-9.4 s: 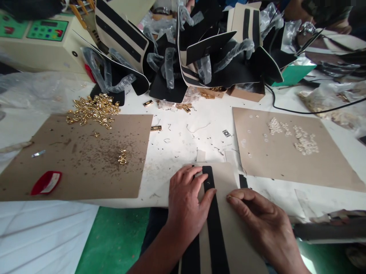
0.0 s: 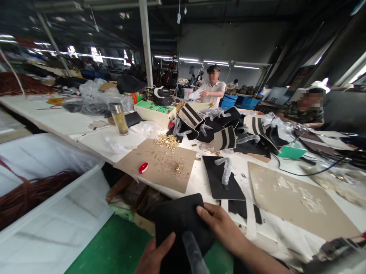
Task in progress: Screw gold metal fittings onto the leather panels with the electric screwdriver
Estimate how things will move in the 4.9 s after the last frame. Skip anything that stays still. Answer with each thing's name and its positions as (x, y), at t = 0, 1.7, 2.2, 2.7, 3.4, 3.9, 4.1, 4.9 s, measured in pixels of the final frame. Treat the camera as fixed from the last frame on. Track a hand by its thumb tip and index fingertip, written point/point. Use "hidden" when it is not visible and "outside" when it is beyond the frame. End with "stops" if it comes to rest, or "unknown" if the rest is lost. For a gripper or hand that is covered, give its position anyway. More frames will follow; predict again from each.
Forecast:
black and beige striped leather panel with wrapped handle: (183, 232) hidden hidden (218, 192) (218, 186) (218, 190) (217, 191) (217, 200)
small gold metal fitting: hidden (185, 164) (193, 170) (234, 190) (235, 195) (233, 192) (233, 192) (234, 195)
right hand: (200, 207)/(199, 220) (187, 169)/(185, 167) (194, 171)/(195, 171) (235, 191)/(234, 191) (235, 197)/(235, 197) (233, 193)/(232, 194) (234, 193)/(232, 195) (236, 198)/(234, 199)

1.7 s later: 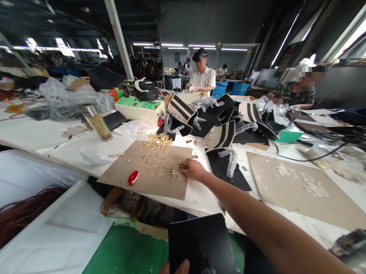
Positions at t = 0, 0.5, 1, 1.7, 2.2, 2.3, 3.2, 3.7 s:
black and beige striped leather panel with wrapped handle: hidden hidden (222, 198) (221, 191) (222, 197) (222, 199) (222, 210) (258, 243)
small gold metal fitting: (181, 166) (191, 173) (238, 190) (240, 196) (237, 192) (238, 193) (239, 195) hidden
right hand: (184, 171)/(181, 170) (192, 175)/(193, 174) (240, 191)/(239, 191) (241, 198)/(240, 199) (238, 194)/(236, 195) (239, 193)/(237, 196) (242, 199)/(239, 200) outside/(270, 232)

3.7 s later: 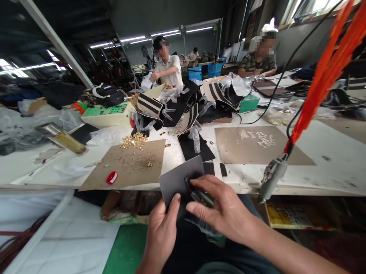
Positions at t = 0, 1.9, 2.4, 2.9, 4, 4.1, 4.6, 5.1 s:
black and beige striped leather panel with wrapped handle: (186, 192) (204, 191) (204, 192) (204, 191) (203, 175) (203, 175) (202, 192) (205, 191)
small flat-headed metal screw: hidden hidden hidden hidden (263, 141) (262, 142) (264, 145) (231, 162)
left hand: (179, 195)/(180, 188) (196, 166)/(194, 164) (196, 167)/(193, 163) (197, 165)/(200, 163) (200, 166)/(197, 162) (200, 166)/(197, 162) (200, 169)/(199, 164) (201, 170)/(199, 165)

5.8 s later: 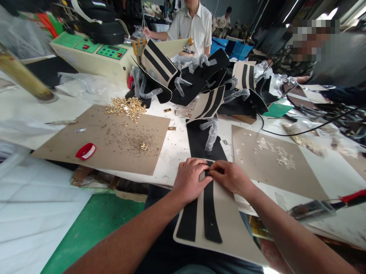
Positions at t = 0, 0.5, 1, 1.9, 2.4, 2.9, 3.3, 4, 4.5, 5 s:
black and beige striped leather panel with wrapped handle: (212, 213) (211, 208) (210, 207) (211, 216) (212, 217) (211, 212) (209, 203) (229, 204) (161, 218) (155, 209)
gray electric screwdriver: (310, 210) (310, 210) (285, 208) (249, 150) (240, 149) (232, 149) (296, 161) hidden hidden hidden
left hand: (211, 177)/(210, 170) (210, 177)/(211, 170) (210, 176)/(213, 172) (211, 178)/(212, 172) (211, 176)/(211, 173) (211, 177)/(210, 171) (210, 177)/(212, 171) (215, 208)/(217, 206) (138, 232)/(151, 201) unknown
right hand: (211, 172)/(211, 175) (262, 196)/(262, 198) (270, 205)/(271, 211) (218, 150)/(221, 159) unknown

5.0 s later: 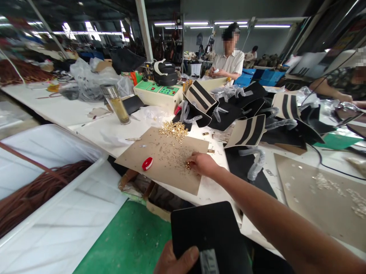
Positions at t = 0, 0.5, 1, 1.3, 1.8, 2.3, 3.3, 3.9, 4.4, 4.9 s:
black and beige striped leather panel with wrapped handle: (216, 225) (209, 216) (229, 191) (228, 193) (229, 194) (230, 194) (228, 194) (230, 196) (243, 225) outside
small gold metal fitting: (188, 164) (201, 164) (258, 194) (259, 199) (260, 199) (259, 198) (256, 200) (256, 199) (260, 203) (260, 203)
right hand: (191, 164)/(188, 165) (203, 165)/(202, 164) (259, 195)/(259, 199) (262, 202)/(261, 204) (261, 202)/(257, 203) (263, 201)/(258, 199) (258, 202)/(257, 201) (260, 201)/(255, 202) (313, 224)/(300, 210) outside

